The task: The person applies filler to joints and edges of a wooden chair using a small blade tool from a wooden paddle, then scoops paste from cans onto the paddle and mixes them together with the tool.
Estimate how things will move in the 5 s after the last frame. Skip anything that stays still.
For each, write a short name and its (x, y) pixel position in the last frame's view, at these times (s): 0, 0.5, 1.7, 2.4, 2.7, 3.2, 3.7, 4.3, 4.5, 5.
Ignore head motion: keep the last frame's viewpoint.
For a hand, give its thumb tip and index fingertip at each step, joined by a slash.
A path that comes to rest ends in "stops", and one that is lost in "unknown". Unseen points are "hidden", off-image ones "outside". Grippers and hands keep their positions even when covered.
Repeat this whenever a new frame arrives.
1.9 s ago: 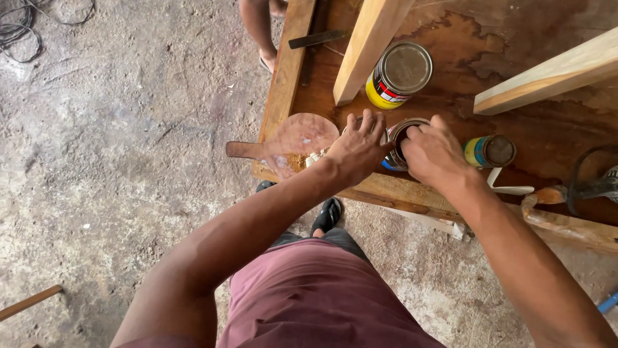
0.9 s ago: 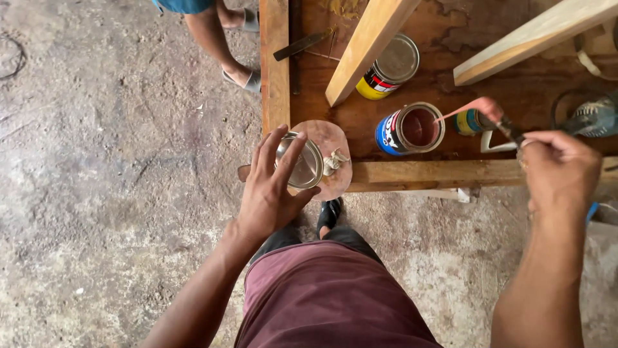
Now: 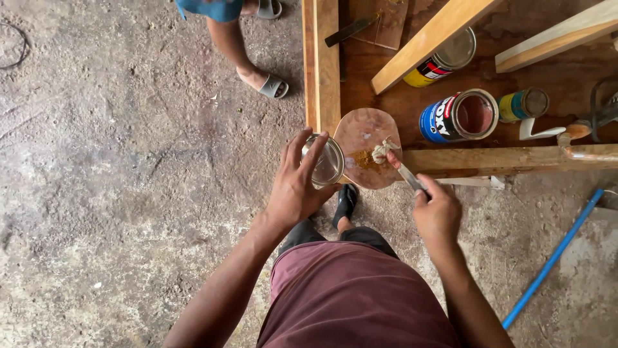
small metal blade tool: (408, 176) (411, 176) hidden (537, 121) (535, 144) (402, 170) (405, 161) (495, 181) (543, 180) (564, 125)
large silver can lid: (322, 159) (327, 151) (361, 152) (349, 144) (337, 146) (320, 151) (334, 148) (481, 119) (474, 118) (486, 80)
blue epoxy can: (459, 117) (459, 117) (459, 117) (459, 117) (459, 117) (459, 117) (459, 117) (459, 117) (464, 127) (470, 91)
left hand: (338, 190)/(324, 133) (340, 183)/(330, 124) (383, 176)/(361, 125) (369, 172)/(349, 117) (357, 175)/(337, 119) (339, 179)/(321, 123) (351, 177)/(335, 120) (472, 152)/(494, 91) (467, 151)/(491, 96) (476, 110)/(502, 64)
right hand: (419, 193)/(421, 177) (431, 202)/(426, 189) (485, 114)/(476, 117) (567, 126)/(561, 120) (553, 159)/(552, 152) (413, 196)/(411, 177) (423, 193)/(419, 173) (501, 207)/(505, 188) (547, 206)/(552, 189) (561, 144)/(567, 134)

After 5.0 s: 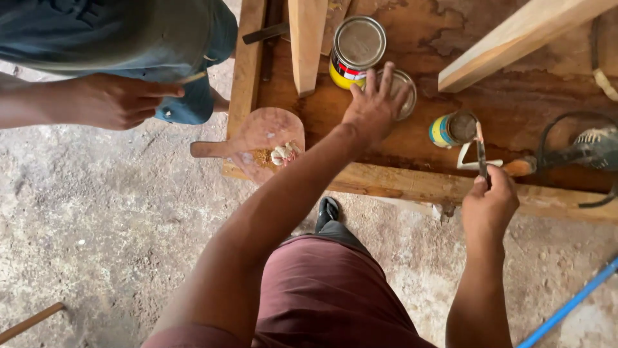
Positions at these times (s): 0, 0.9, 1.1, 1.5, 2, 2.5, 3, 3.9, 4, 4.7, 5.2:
wooden mixing paddle: (267, 144) (278, 149) (281, 151) (293, 163) (321, 172) (331, 175) (332, 178) (332, 177) (333, 176) (275, 186) (274, 183)
small metal blade tool: (482, 157) (439, 111) (445, 114) (462, 98) (477, 104) (449, 145) (433, 177) (370, 191) (366, 196) (299, 184) (291, 206)
small rusty can lid: (464, 127) (436, 136) (435, 137) (440, 129) (391, 100) stops
small yellow and teal can: (452, 130) (425, 140) stops
left hand: (385, 126)/(409, 79) (247, 183)/(236, 176) (257, 197)/(243, 184) (269, 211)/(255, 197) (288, 217)/(277, 202) (300, 220)/(286, 203) (307, 226)/(295, 212) (313, 216)/(307, 218) (313, 216)/(307, 219) (242, 220)/(241, 221) (237, 213)/(236, 214)
right hand: (477, 176)/(485, 167) (418, 147)/(447, 129) (415, 144)/(449, 127) (414, 133)/(449, 117) (484, 133)/(487, 122) (464, 157)/(460, 148) (457, 194)/(455, 182) (383, 209)/(382, 191) (381, 213)/(377, 196) (317, 208)/(308, 192) (299, 227)/(298, 209)

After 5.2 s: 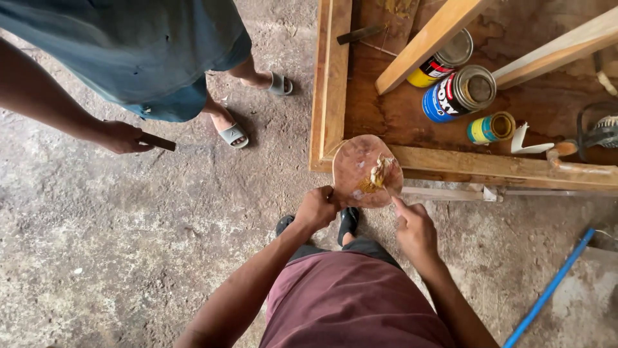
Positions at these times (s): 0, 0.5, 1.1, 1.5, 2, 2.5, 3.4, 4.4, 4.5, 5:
wooden mixing paddle: (367, 172) (365, 170) (366, 170) (365, 171) (365, 177) (366, 171) (342, 175) (326, 244) (330, 258) (282, 294)
small metal blade tool: (388, 191) (407, 186) (405, 168) (405, 173) (381, 200) (399, 174) (369, 209) (359, 264) (363, 279) (326, 294)
left hand: (344, 202)/(337, 204) (341, 198)/(338, 198) (341, 197)/(339, 198) (340, 199)/(339, 198) (341, 203)/(339, 202) (342, 202)/(340, 203) (326, 213)/(324, 217) (325, 301)/(316, 292) (328, 313)/(319, 303) outside/(284, 343)
right hand: (400, 210)/(397, 194) (429, 194)/(418, 184) (416, 183)/(413, 171) (420, 193)/(411, 183) (404, 217)/(393, 198) (415, 202)/(405, 186) (388, 227)/(379, 213) (371, 280)/(370, 264) (380, 292)/(376, 278) (345, 301)/(338, 289)

